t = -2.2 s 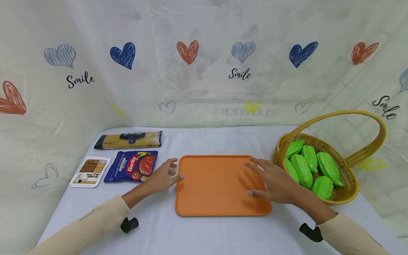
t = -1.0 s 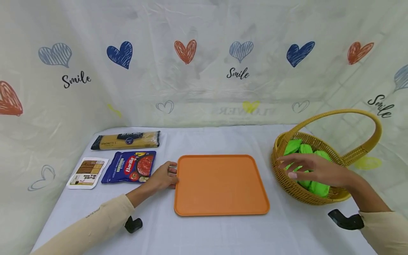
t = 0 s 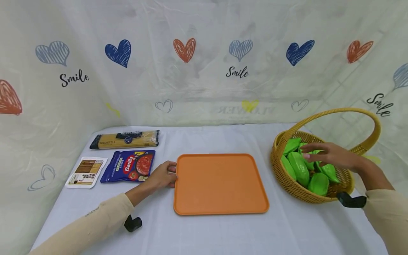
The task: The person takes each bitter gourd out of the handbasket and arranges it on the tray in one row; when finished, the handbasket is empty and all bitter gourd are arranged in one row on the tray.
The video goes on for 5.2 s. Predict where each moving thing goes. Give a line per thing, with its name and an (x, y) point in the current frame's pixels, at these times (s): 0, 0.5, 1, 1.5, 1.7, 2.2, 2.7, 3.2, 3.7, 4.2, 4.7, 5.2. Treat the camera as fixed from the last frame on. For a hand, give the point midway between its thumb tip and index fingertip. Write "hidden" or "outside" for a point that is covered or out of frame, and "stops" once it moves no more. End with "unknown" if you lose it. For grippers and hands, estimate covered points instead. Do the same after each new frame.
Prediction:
green bitter gourd: (299, 168) (299, 168) (299, 168) (300, 169) (300, 169) (300, 170) (301, 163) (309, 156) (306, 164) (288, 172) (270, 175) (253, 174)
right hand: (309, 153) (306, 155) (301, 157) (300, 159) (299, 159) (299, 160) (303, 153) (314, 145) (312, 150) (291, 158) (273, 161) (256, 161)

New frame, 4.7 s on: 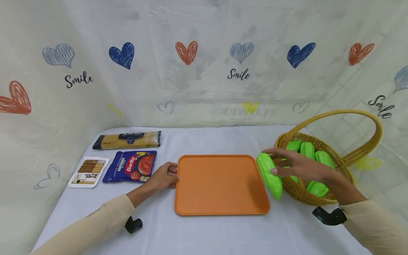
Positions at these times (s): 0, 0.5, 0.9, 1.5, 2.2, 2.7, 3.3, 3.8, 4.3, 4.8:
green bitter gourd: (270, 175) (253, 174) (239, 172) (221, 172) (199, 171) (193, 169) stops
right hand: (274, 162) (256, 162) (243, 161) (225, 160) (202, 159) (196, 157) (192, 158) (192, 157) (195, 156) (202, 155)

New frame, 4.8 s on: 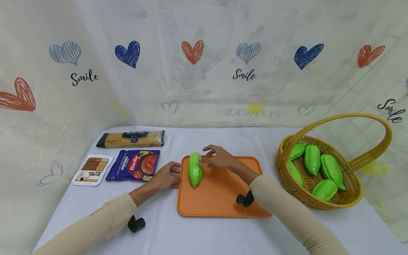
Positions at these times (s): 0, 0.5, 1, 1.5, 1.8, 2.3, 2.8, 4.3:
right hand: (206, 155) (218, 159) (233, 164) (255, 165) (268, 166) (292, 167) (307, 158) (298, 164)

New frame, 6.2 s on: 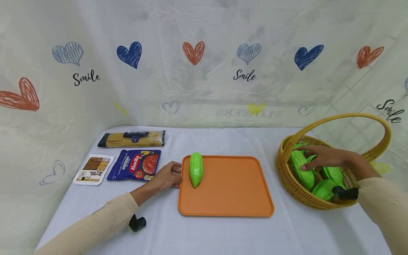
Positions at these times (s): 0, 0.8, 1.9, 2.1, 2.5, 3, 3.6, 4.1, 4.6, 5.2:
green bitter gourd: (303, 169) (311, 169) (297, 173) (290, 174) (275, 175) (263, 178) (252, 179) (245, 180) (238, 183) (230, 182)
right hand: (305, 158) (315, 158) (299, 161) (290, 162) (277, 164) (265, 168) (253, 169) (247, 170) (241, 172) (234, 171)

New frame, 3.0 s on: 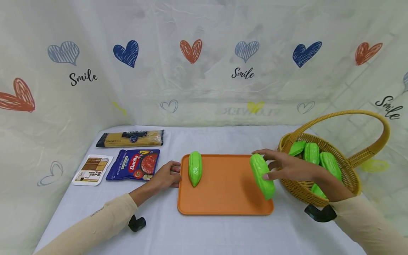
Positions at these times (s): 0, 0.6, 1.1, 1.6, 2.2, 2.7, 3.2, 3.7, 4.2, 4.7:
green bitter gourd: (262, 176) (251, 177) (244, 179) (237, 181) (230, 180) (222, 176) (214, 172) (207, 170) (203, 168) (201, 168)
right hand: (264, 166) (252, 168) (246, 169) (240, 171) (233, 170) (225, 165) (217, 161) (211, 159) (207, 157) (206, 157)

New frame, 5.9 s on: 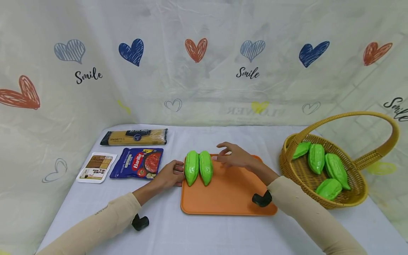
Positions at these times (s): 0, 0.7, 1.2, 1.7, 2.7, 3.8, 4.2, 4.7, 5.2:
right hand: (221, 152) (237, 156) (252, 161) (282, 167) (323, 150) (324, 147) (319, 149) (315, 152) (311, 152)

